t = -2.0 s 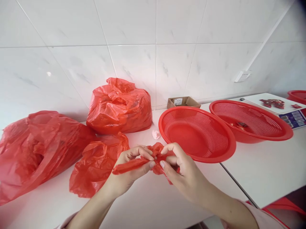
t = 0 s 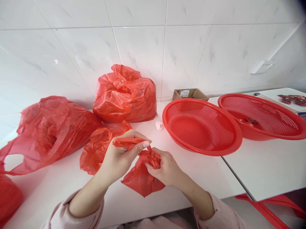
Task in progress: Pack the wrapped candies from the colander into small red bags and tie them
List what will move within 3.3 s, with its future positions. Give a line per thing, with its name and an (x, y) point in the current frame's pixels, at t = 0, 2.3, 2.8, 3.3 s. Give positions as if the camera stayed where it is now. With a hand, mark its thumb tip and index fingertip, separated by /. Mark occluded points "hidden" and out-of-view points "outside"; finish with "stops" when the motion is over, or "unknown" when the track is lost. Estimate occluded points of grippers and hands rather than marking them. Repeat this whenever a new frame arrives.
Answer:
right hand: (148, 165)/(150, 164) (151, 167)/(151, 170) (150, 165)/(150, 168) (169, 171)/(161, 166)

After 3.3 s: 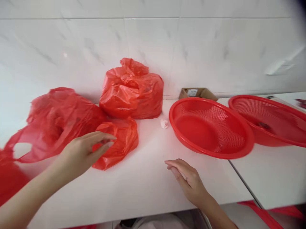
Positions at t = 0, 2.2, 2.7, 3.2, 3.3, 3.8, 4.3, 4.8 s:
small red plastic bag: (119, 141) (119, 141) (119, 141) (119, 141) (119, 141) (115, 140) (142, 155) (176, 164)
red plastic colander: (270, 120) hidden (228, 134) (210, 123) stops

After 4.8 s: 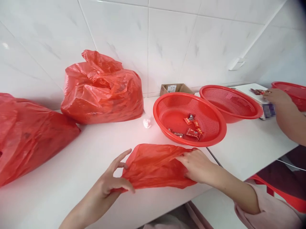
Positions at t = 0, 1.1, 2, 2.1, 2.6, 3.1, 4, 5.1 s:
small red plastic bag: (160, 167) (165, 158) (154, 161) (152, 161) (153, 159) (154, 159) (148, 158) (149, 158)
dark red candy packet with white label: (179, 135) (176, 120) (155, 154) stops
small red and white candy: (170, 130) (170, 130) (169, 123) (169, 122) (139, 160) stops
red candy packet with black lettering: (193, 134) (193, 134) (193, 134) (193, 134) (193, 134) (187, 128) (154, 168) (154, 168)
left hand: (123, 182)/(132, 195) (131, 159)/(135, 145) (131, 157)/(132, 142) (131, 157)/(132, 142) (131, 157)/(131, 142) (132, 157)/(131, 142) (128, 158)/(127, 141) (128, 157)/(127, 141)
right hand: (189, 170)/(176, 162) (179, 122)/(173, 116) (169, 129)/(168, 130) (169, 125)/(168, 125) (176, 121)/(174, 118) (188, 131)/(185, 130) (189, 118)/(186, 115) (187, 122)/(185, 116)

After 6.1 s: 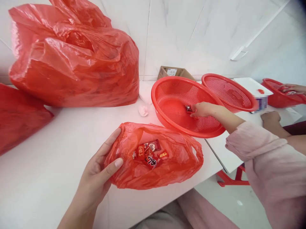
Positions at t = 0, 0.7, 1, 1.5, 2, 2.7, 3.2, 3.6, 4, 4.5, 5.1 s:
small red plastic bag: (154, 156) (155, 156) (154, 156) (154, 156) (153, 159) (155, 171) hidden hidden (126, 215) (121, 175) (132, 209)
red candy with gold lettering: (193, 114) (143, 162) (143, 162) (143, 162) (143, 162) (143, 162) hidden hidden hidden hidden hidden
dark shiny wrapped candy: (188, 108) (189, 106) (189, 105) (181, 108) (153, 145) (153, 145) hidden hidden hidden hidden hidden
left hand: (123, 152)/(118, 130) (123, 151)/(118, 129) (124, 152)/(117, 130) (123, 152)/(117, 129) (125, 158)/(115, 128) (105, 191)/(104, 188) unknown
right hand: (192, 116)/(194, 115) (181, 107)/(173, 96) (187, 111)/(185, 105) (184, 101)/(174, 104) (182, 162)/(169, 158) (198, 155)/(197, 151) unknown

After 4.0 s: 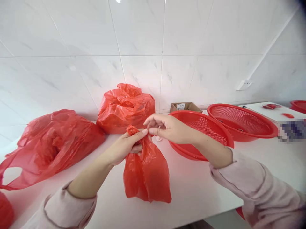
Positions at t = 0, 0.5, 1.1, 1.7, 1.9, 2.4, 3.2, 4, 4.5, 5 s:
small red plastic bag: (147, 170) (146, 157) (149, 185) (149, 202) (147, 198) (150, 187) (152, 173) (152, 177) (152, 180) (149, 177)
left hand: (149, 129)/(147, 142) (151, 147)/(154, 151) (140, 159)/(148, 156) (102, 178)/(104, 200) (136, 164)/(147, 169) (145, 162)/(151, 160) (147, 170)/(153, 161) (136, 172)/(143, 165) (147, 173)/(153, 164) (140, 170)/(148, 159)
right hand: (148, 131)/(145, 128) (154, 133)/(149, 132) (160, 159)/(164, 169) (175, 163)/(175, 173) (156, 162)/(157, 166) (161, 149)/(161, 151) (162, 169)/(160, 152) (169, 175)/(162, 164) (149, 187)/(151, 165) (152, 181)/(151, 163)

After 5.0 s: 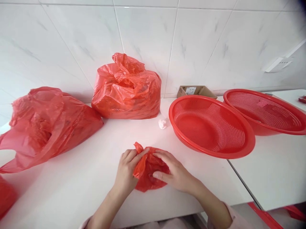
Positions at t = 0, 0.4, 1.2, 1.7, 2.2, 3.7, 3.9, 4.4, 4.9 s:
small red plastic bag: (151, 169) (152, 183) (148, 175) (155, 196) (157, 174) (152, 186) (148, 176) (142, 158) (142, 173)
left hand: (140, 162)/(149, 151) (152, 172)/(163, 169) (113, 162)/(116, 155) (161, 181)/(157, 149) (148, 170)/(150, 166) (152, 156)/(152, 169) (144, 148)/(146, 164) (143, 154)/(143, 154) (142, 153)/(137, 150)
right hand: (153, 175)/(152, 154) (150, 156)/(142, 155) (171, 145)/(175, 160) (149, 146)/(149, 157) (152, 143)/(151, 153) (125, 169)/(126, 132) (142, 156)/(141, 135) (156, 150)/(151, 148) (148, 166)/(146, 166)

